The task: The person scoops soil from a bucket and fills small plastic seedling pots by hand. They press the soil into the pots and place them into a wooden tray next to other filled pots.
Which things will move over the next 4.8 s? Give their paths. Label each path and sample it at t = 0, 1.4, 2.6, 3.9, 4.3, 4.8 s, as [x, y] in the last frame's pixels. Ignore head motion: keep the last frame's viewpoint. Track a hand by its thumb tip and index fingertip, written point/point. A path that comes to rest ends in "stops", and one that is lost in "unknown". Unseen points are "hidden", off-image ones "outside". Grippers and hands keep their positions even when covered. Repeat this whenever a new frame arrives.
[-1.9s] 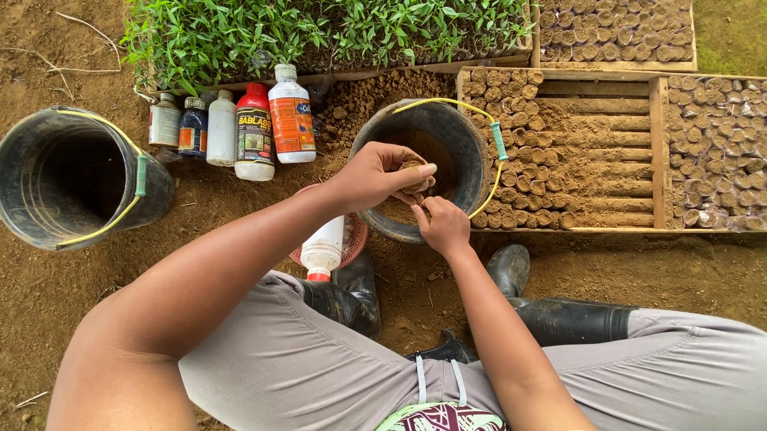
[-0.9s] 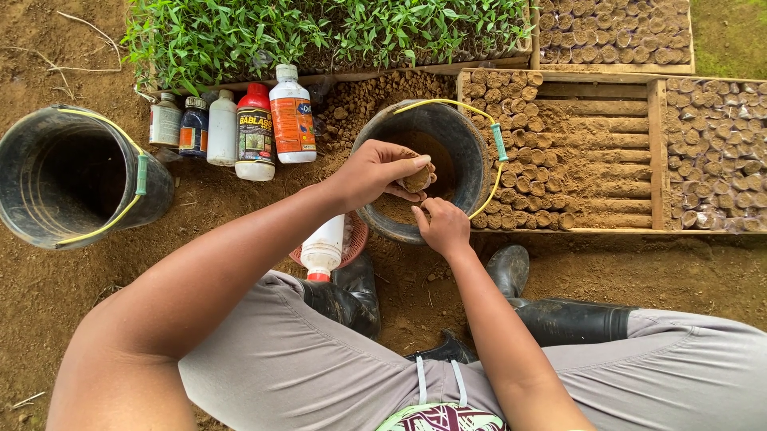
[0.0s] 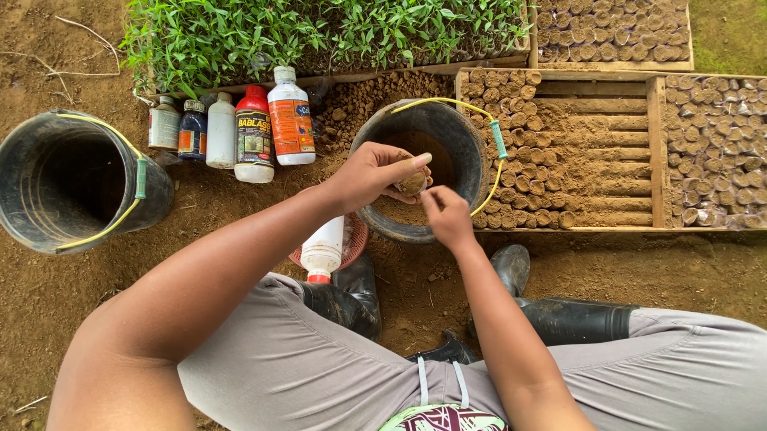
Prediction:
small plastic seedling pot: [412, 180] [524, 157] [557, 187] [562, 183] hidden hidden
left hand: [420, 161]/[427, 173] [430, 208]/[421, 168] [410, 208]/[402, 182] [407, 207]/[399, 181] [410, 204]/[402, 174] [385, 200]/[370, 168]
right hand: [422, 194]/[422, 200] [511, 170]/[518, 154] [553, 176]/[550, 176] [553, 172]/[564, 177] [550, 138]/[555, 155] [396, 209]/[389, 191]

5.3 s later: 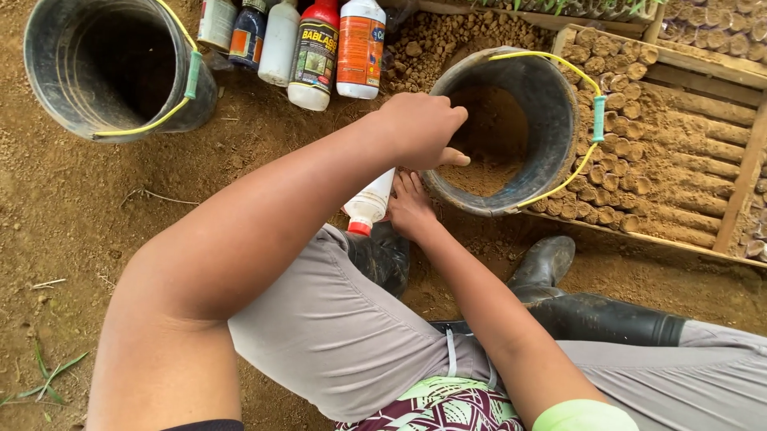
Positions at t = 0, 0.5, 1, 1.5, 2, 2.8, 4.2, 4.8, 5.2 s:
small plastic seedling pot: hidden [394, 189] [501, 150] [505, 153] [500, 183] [515, 151] [522, 147] [524, 146] [528, 149]
left hand: [462, 160]/[447, 125] [466, 150]/[452, 117] [495, 158]/[512, 134] [489, 156]/[510, 130] [494, 194]/[496, 179] [503, 160]/[501, 160] [510, 182]/[524, 162] [507, 194]/[521, 166] [507, 198]/[524, 171]
right hand: [390, 206]/[392, 193] [399, 200]/[397, 196] [505, 163]/[509, 155] [513, 161]/[515, 156] [510, 175]/[510, 171] [526, 161]/[544, 148] [519, 158]/[532, 137] [533, 152]/[540, 137] [531, 156]/[547, 141]

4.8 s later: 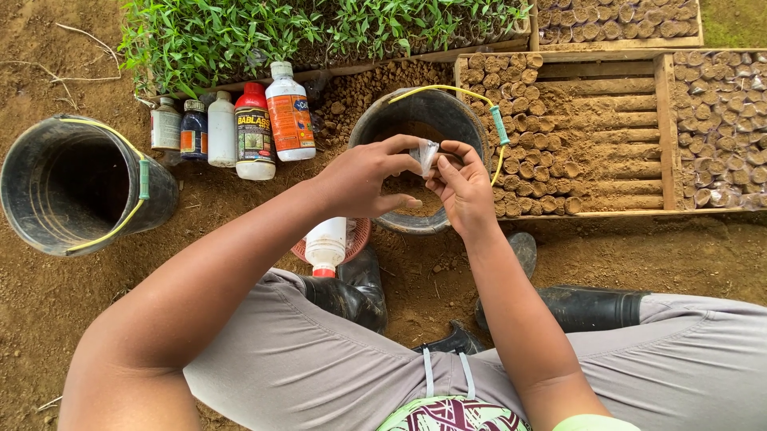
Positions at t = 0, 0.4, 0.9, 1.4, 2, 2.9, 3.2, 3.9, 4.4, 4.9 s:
left hand: [415, 201]/[421, 174] [417, 205]/[425, 177] [409, 201]/[422, 170] [409, 205]/[419, 175] [408, 212]/[420, 181] [411, 188]/[414, 156] [412, 192]/[415, 161] stops
right hand: [441, 160]/[446, 146] [443, 163]/[453, 147] [443, 164]/[453, 142] [434, 170]/[448, 154] [437, 163]/[455, 147] [444, 155]/[463, 150] [440, 157]/[449, 153] [445, 162]/[449, 167] [436, 164]/[444, 164] [437, 166]/[442, 171]

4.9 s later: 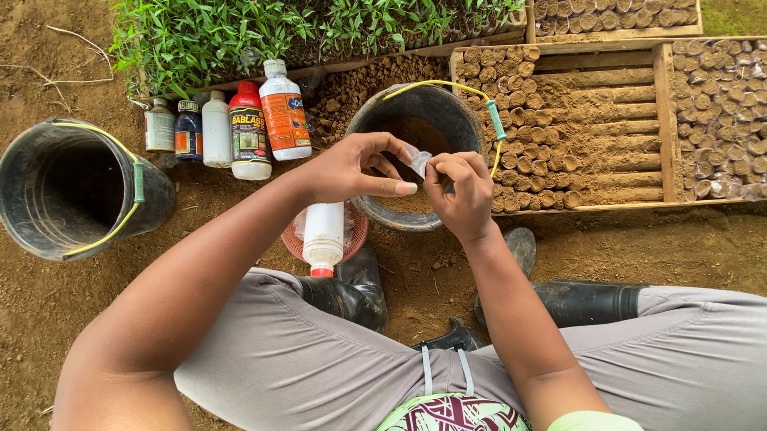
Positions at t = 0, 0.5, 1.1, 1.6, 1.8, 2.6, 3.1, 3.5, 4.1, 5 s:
small plastic seedling pot: [418, 160] [418, 158] [394, 150] [380, 146] [381, 146] [380, 147] [386, 151] [395, 159] [402, 167] [408, 162]
left hand: [407, 191]/[408, 164] [404, 186]/[404, 163] [379, 206]/[386, 167] [370, 205]/[374, 162] [369, 197]/[374, 162] [374, 203]/[375, 163] [378, 204]/[382, 166] [382, 210]/[392, 173] [387, 210]/[397, 177] [390, 202]/[407, 173]
right hand: [432, 163]/[436, 167] [439, 160]/[445, 167] [413, 187]/[411, 176] [380, 179]/[376, 170] [371, 195]/[374, 196] [391, 194]/[403, 189] [393, 187]/[397, 184] [471, 106]/[442, 121] [455, 106]/[422, 134] [424, 134]/[413, 128]

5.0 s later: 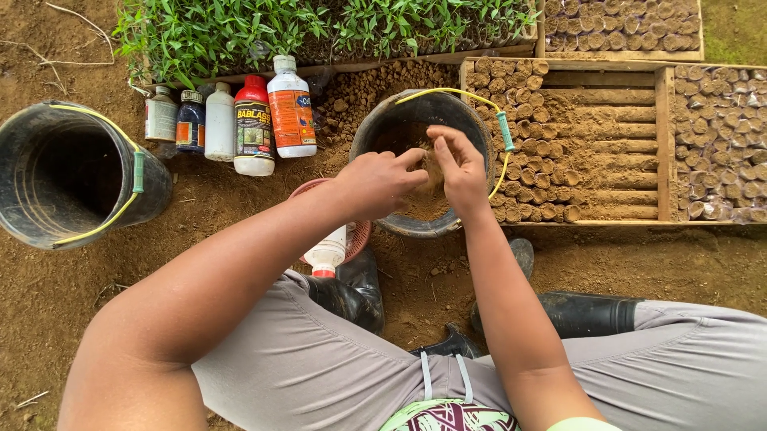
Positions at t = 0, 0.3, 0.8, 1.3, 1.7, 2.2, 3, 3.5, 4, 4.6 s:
small plastic seedling pot: [422, 166] [429, 167] [428, 165] [418, 149] [413, 151] [418, 176] stops
left hand: [402, 204]/[421, 176] [413, 201]/[423, 176] [436, 194]/[431, 128] [434, 167]/[435, 143] [422, 168]/[428, 147] [423, 199]/[432, 175] stops
right hand: [442, 140]/[430, 133] [440, 165]/[431, 157] [441, 166]/[435, 158] [451, 157]/[438, 151] [445, 167]/[449, 148] [420, 192]/[426, 189] [415, 201]/[418, 188] [416, 198]/[425, 182] [409, 204]/[415, 190] [409, 202]/[412, 175]

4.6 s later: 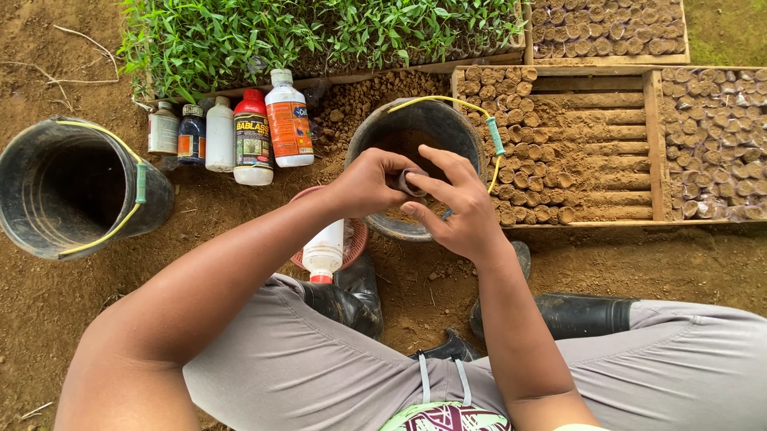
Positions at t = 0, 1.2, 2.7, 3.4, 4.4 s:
left hand: [416, 202]/[422, 180] [412, 197]/[421, 176] [418, 194]/[423, 165] [424, 205]/[430, 176] [425, 205]/[430, 177]
right hand: [404, 204]/[406, 177] [403, 202]/[412, 177] [436, 168]/[433, 177] [503, 89]/[463, 125] [504, 97]/[468, 141]

